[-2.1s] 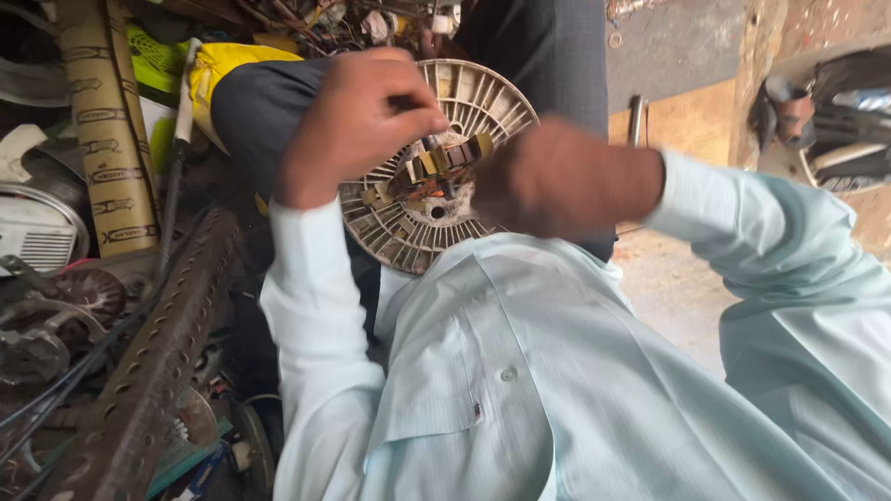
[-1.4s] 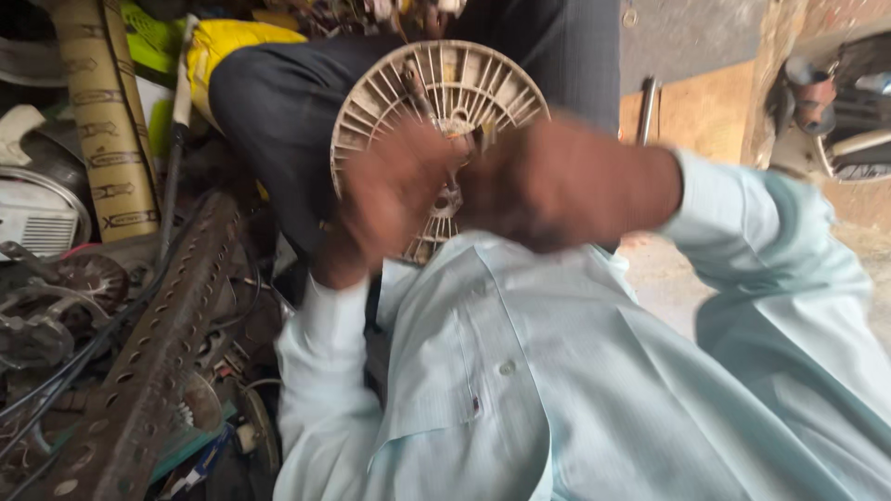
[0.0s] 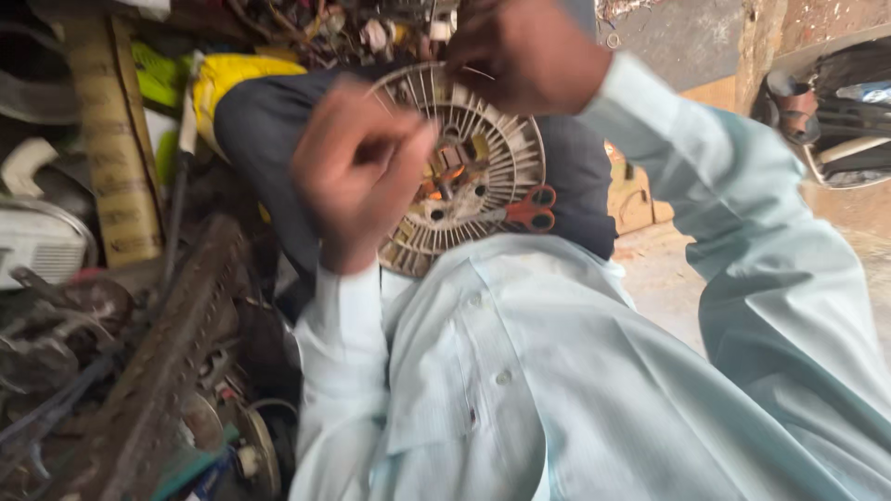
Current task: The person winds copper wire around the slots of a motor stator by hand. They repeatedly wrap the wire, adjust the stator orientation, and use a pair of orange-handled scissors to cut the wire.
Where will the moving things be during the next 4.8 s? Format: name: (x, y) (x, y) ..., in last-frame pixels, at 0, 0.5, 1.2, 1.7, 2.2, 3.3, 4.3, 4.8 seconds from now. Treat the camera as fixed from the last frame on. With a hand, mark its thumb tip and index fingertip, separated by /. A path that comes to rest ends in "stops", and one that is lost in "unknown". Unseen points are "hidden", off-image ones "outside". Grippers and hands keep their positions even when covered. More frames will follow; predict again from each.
motor stator with shaft: (447, 163) (450, 151) (452, 160) (451, 162) (443, 161) (433, 176) (445, 154) (430, 163)
thin copper wire: (458, 72) (435, 90) (462, 54) (451, 81) (425, 113) (437, 172) (467, 218) (469, 164)
left hand: (438, 139)/(405, 145) (436, 169)/(422, 165) (455, 111)/(434, 108) (412, 159)/(401, 157) (444, 182)/(432, 177) (460, 213)/(456, 205) (441, 120)/(428, 112) (445, 108)/(427, 96)
right hand: (463, 76)/(461, 71) (449, 93)/(433, 88) (476, 84)/(469, 74) (453, 86)/(465, 84) (449, 112)/(432, 109) (452, 144)/(438, 139) (513, 215)/(505, 209) (515, 206)/(500, 185)

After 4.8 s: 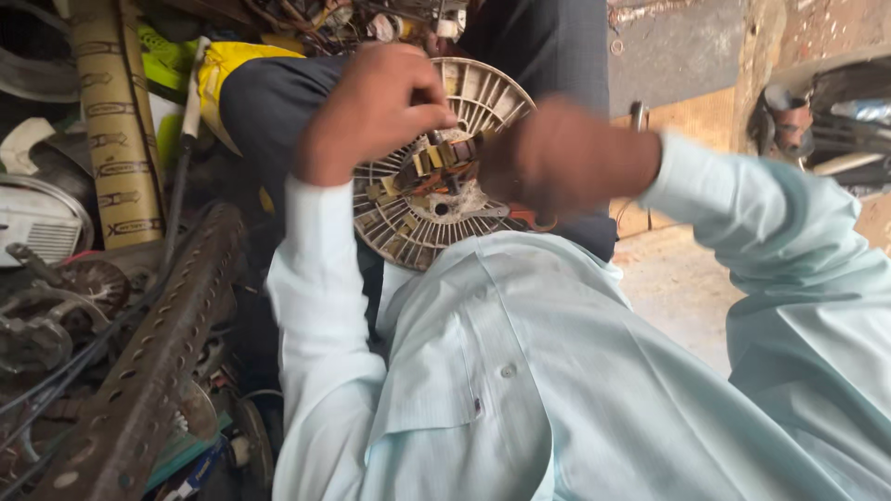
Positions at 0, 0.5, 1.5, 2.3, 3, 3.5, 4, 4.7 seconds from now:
motor stator with shaft: (439, 164) (434, 180) (459, 157) (436, 170) (431, 151) (437, 168) (446, 162) (445, 173)
thin copper wire: (477, 167) (500, 105) (478, 114) (470, 148) (489, 132) (475, 154) (452, 161) (447, 161)
left hand: (456, 111)/(438, 99) (456, 118)/(431, 103) (486, 183)/(500, 173) (435, 107)/(435, 96) (512, 193)/(518, 165) (427, 97)/(432, 88) (464, 203)/(468, 193) (474, 209)/(463, 206)
right hand: (522, 209)/(508, 188) (503, 121)/(486, 114) (504, 109)/(502, 101) (494, 163)/(490, 153) (529, 147)/(515, 126) (495, 169)/(490, 160) (507, 163)/(480, 147) (479, 148)/(468, 143)

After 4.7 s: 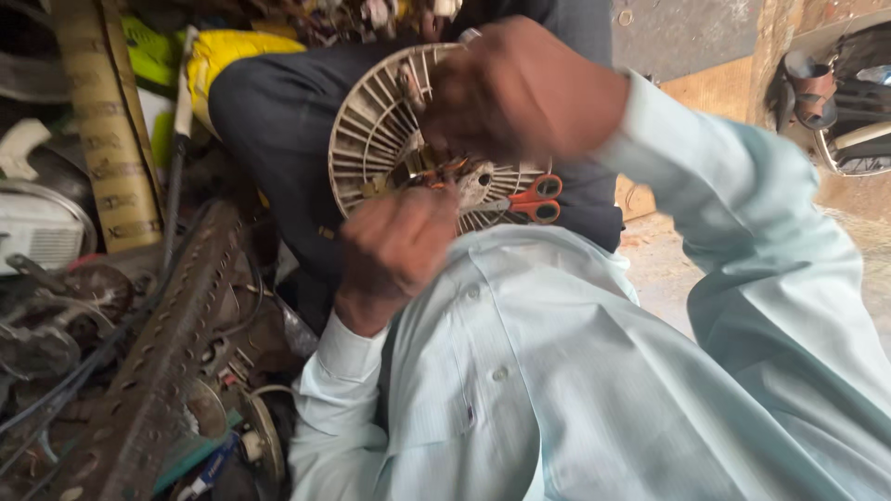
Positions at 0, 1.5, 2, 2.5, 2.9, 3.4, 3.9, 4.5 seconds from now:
motor stator with shaft: (430, 164) (423, 155) (440, 144) (429, 148) (430, 152) (445, 143) (437, 136) (427, 136)
thin copper wire: (432, 150) (467, 129) (444, 27) (475, 45) (471, 205) (458, 43) (420, 84) (414, 77)
left hand: (463, 201)/(451, 198) (446, 112)/(424, 91) (428, 96)/(403, 86) (428, 79)/(397, 84) (426, 113)/(419, 105) (431, 127)/(405, 126) (431, 151)/(414, 152) (450, 155)/(452, 143)
right hand: (466, 134)/(454, 128) (519, 127)/(479, 134) (465, 35)/(458, 29) outside (494, 225)/(484, 222) (465, 56)/(451, 56) (428, 90)/(416, 85) (429, 84)/(422, 73)

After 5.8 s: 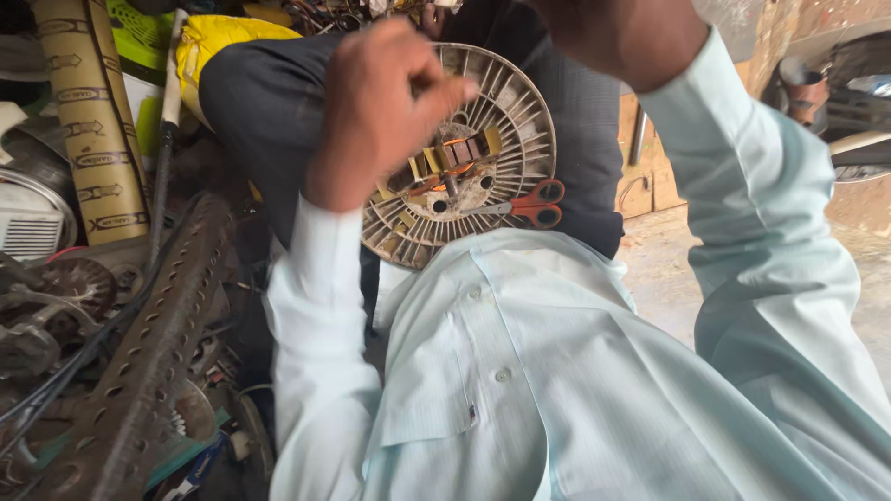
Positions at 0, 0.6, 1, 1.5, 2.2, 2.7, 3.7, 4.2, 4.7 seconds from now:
motor stator with shaft: (443, 159) (445, 156) (448, 157) (434, 158) (451, 156) (457, 147) (446, 162) (461, 151) (455, 154)
thin copper wire: (508, 49) (475, 155) (527, 75) (480, 154) (475, 49) (442, 80) (497, 61) (461, 52) (433, 115)
left hand: (466, 92)/(422, 93) (473, 201)/(482, 182) (461, 14)/(462, 6) (433, 89)/(433, 86) (462, 137)/(439, 124) (434, 150)/(424, 150) (471, 95)/(451, 86) (418, 157)/(401, 149) (456, 182)/(446, 198)
right hand: (531, 28)/(526, 15) (517, 169)/(483, 145) (546, 100)/(540, 78) (522, 196)/(495, 157) (495, 61)/(487, 50) (458, 86)/(445, 77) (514, 58)/(506, 38) (480, 37)/(469, 34) (465, 98)/(426, 92)

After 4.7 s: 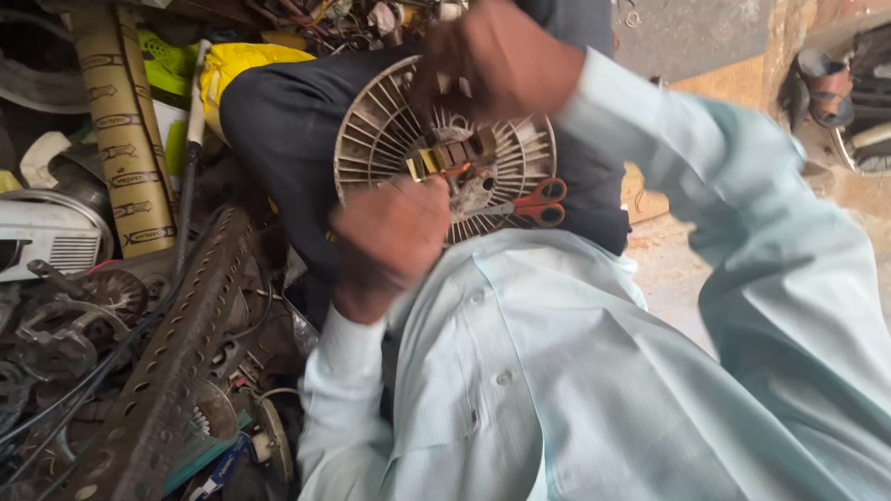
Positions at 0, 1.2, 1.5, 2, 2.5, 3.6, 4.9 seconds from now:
motor stator with shaft: (445, 157) (455, 153) (437, 162) (433, 171) (441, 158) (456, 150) (432, 168)
thin copper wire: (425, 122) (429, 111) (475, 161) (479, 89) (446, 56) (439, 79) (472, 79)
left hand: (448, 184)/(439, 200) (459, 188)/(448, 177) (459, 109)/(445, 94) (462, 118)/(447, 106) (429, 130)/(406, 133) (428, 162)/(413, 160) (457, 114)/(434, 102)
right hand: (455, 106)/(418, 101) (447, 103)/(437, 98) (525, 176)/(499, 177) (503, 102)/(487, 97) (463, 62)/(457, 54) (440, 76)/(431, 68) (478, 81)/(475, 72)

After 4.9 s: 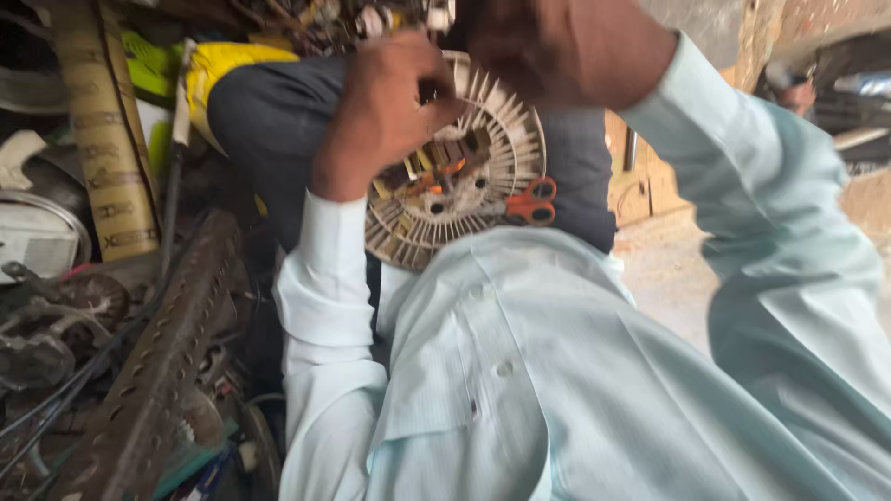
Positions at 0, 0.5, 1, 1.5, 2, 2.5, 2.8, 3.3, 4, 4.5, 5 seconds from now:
motor stator with shaft: (440, 161) (461, 153) (468, 147) (438, 152) (482, 169) (476, 163) (451, 165) (458, 159) (449, 166) (463, 158) (482, 141)
thin copper wire: (482, 72) (471, 59) (447, 88) (441, 152) (422, 133) (429, 120) (527, 104) (452, 90) (471, 87) (505, 75) (512, 105)
left hand: (466, 108)/(443, 95) (449, 123)/(422, 123) (448, 149)/(433, 152) (459, 194)/(468, 178) (455, 192)/(450, 176) (463, 176)/(450, 162) (466, 121)/(452, 105) (446, 133)/(424, 136) (473, 117)/(440, 102) (474, 86)/(478, 71) (479, 165)/(476, 159)
right hand: (487, 74)/(485, 66) (478, 72)/(473, 67) (452, 96)/(445, 91) (477, 174)/(477, 156) (427, 129)/(419, 120) (435, 117)/(427, 106) (516, 123)/(515, 102) (461, 68)/(454, 60) (480, 80)/(475, 74) (526, 85)/(527, 79) (550, 59)/(539, 50)

